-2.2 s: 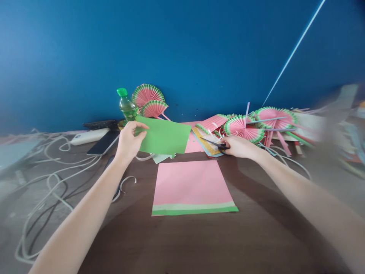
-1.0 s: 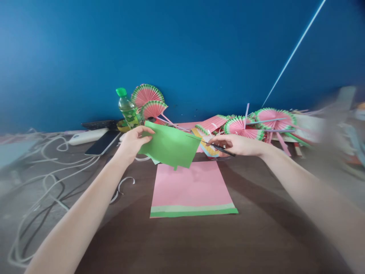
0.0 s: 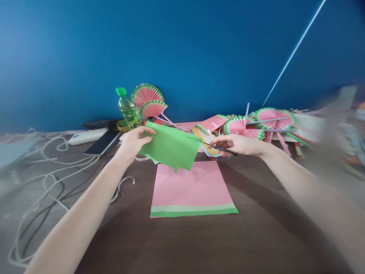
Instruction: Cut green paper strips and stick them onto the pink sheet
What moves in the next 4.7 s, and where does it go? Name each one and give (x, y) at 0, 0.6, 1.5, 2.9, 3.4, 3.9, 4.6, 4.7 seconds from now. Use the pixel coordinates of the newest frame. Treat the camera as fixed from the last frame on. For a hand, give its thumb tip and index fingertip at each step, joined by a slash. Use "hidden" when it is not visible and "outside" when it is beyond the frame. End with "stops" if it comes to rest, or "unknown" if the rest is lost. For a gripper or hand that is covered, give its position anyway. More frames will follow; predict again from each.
green paper sheet: (171, 147) (171, 147) (171, 146) (178, 154) (180, 154) stops
left hand: (153, 139)/(154, 134) (155, 138)/(154, 134) (159, 139)/(153, 127) (166, 143)/(165, 136) (169, 145)/(167, 137) stops
right hand: (218, 155)/(207, 147) (219, 151)/(208, 147) (218, 151)/(210, 151) (215, 155)/(209, 152) (214, 154)/(206, 140) (213, 153)/(205, 145) (213, 153)/(217, 145) (213, 154)/(218, 145)

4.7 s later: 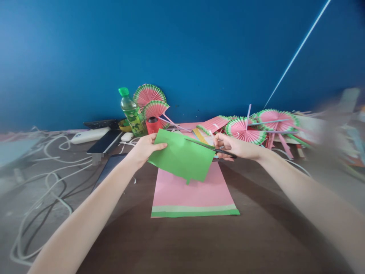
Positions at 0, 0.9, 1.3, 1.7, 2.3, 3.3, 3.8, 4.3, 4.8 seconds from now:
green paper sheet: (182, 156) (186, 158) (189, 164) (190, 164) (192, 170) (193, 173) (191, 174) (180, 153) (181, 149)
black-handled scissors: (212, 148) (210, 150) (209, 151) (209, 151) (208, 153) (205, 154) (203, 154) (212, 131) (211, 133)
left hand: (171, 145)/(169, 138) (175, 150)/(175, 140) (179, 152)/(179, 143) (178, 151)/(179, 143) (182, 151)/(182, 150) (185, 154)/(185, 156) (187, 155)/(188, 157) (170, 142)/(168, 139) (166, 138)/(165, 136)
right hand: (215, 154)/(219, 146) (214, 156)/(217, 148) (213, 158)/(216, 149) (213, 158)/(216, 150) (211, 159)/(214, 152) (208, 161)/(211, 155) (205, 160)/(210, 154) (213, 135)/(212, 135) (206, 148)/(210, 137)

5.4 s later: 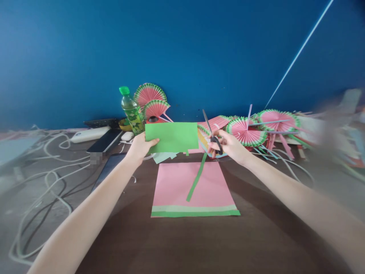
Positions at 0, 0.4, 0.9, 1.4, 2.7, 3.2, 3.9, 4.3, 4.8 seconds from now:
black-handled scissors: (212, 135) (201, 151) (204, 149) (201, 155) (196, 159) (193, 163) stops
pink sheet with green border: (193, 189) (188, 186) (192, 190) (190, 191) (188, 177) stops
long green paper strip: (197, 177) (191, 172) (195, 173) (192, 150) stops
left hand: (162, 139)/(159, 134) (160, 138)/(158, 133) (159, 138)/(158, 134) (158, 140)/(155, 134) (164, 137)/(166, 132) (169, 139)/(170, 134) stops
right hand: (207, 145)/(210, 140) (199, 155)/(199, 155) (201, 152)/(200, 151) (199, 161)/(197, 157) (197, 167)/(196, 164) (192, 172)/(191, 168) stops

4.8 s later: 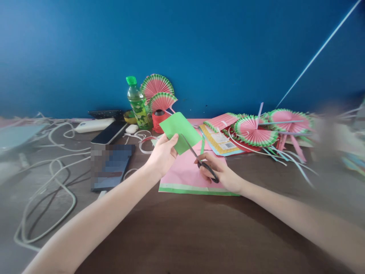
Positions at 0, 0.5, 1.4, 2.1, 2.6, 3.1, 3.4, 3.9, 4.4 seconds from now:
green paper sheet: (180, 132) (180, 132) (177, 131) (183, 134) (183, 134) (182, 132) (182, 132) (183, 132) (166, 125)
black-handled scissors: (199, 161) (199, 160) (204, 157) (207, 152) (207, 152) (207, 152) (206, 152) (207, 153) (212, 140)
left hand: (178, 135)/(179, 129) (177, 135)/(179, 130) (175, 132)/(171, 127) (185, 140)/(181, 132) (186, 140)/(182, 132) (186, 140)/(181, 131) (185, 140)/(181, 131) (186, 140)/(181, 131) (166, 133)/(159, 118)
right hand: (199, 167)/(198, 165) (198, 169)/(198, 165) (204, 164)/(200, 162) (207, 160)/(203, 157) (207, 160)/(204, 157) (206, 160)/(204, 157) (204, 159)/(204, 157) (203, 159)/(204, 157) (210, 146)/(209, 143)

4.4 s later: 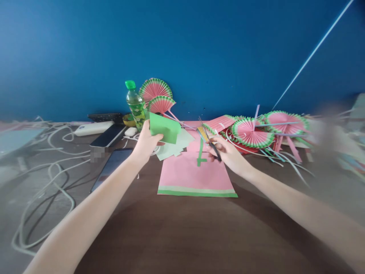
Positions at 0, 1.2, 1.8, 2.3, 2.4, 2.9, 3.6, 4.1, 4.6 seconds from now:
green paper sheet: (164, 128) (162, 140) stops
black-handled scissors: (210, 142) (224, 144) stops
pink sheet with green border: (195, 174) (195, 174) (195, 174) (197, 175) (198, 178) (195, 180) (203, 181) stops
long green paper strip: (200, 151) (200, 151) (202, 149) (201, 154) (201, 159) (199, 176) (214, 167) (207, 164) (208, 163)
short green paper strip: (203, 161) (203, 161) (192, 164) (184, 166) (185, 169) (184, 172) (182, 168) (176, 161) (176, 162)
left hand: (164, 136)/(158, 121) (190, 168)/(199, 161) (192, 171)/(200, 165) (175, 180)/(184, 171) (174, 184)/(183, 174) (174, 183)/(183, 176) (173, 180)/(179, 171) (168, 176)/(170, 165) (166, 174)/(170, 165)
right hand: (207, 148)/(207, 146) (213, 155)/(202, 156) (203, 163)/(195, 160) (205, 165)/(195, 162) (206, 168)/(196, 165) (199, 193)/(189, 180) (200, 182)/(195, 169) (191, 176)/(187, 164) (192, 176)/(188, 164)

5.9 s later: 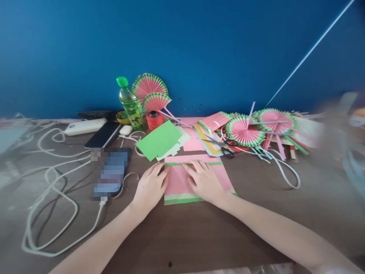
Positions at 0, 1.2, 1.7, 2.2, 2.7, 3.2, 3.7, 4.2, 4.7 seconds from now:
left hand: (165, 175)/(170, 169) (166, 175)/(170, 166) (166, 176)/(171, 168) (166, 176)/(171, 169) (166, 176)/(171, 169) (167, 176)/(171, 171) (166, 176)/(172, 171) (161, 169)/(165, 166) (139, 158)/(140, 154)
right hand: (189, 176)/(183, 165) (189, 176)/(183, 165) (190, 176)/(183, 165) (189, 176)/(183, 165) (190, 176)/(183, 165) (189, 176)/(183, 165) (190, 176)/(183, 165) (192, 175)/(185, 164) (197, 164)/(191, 165)

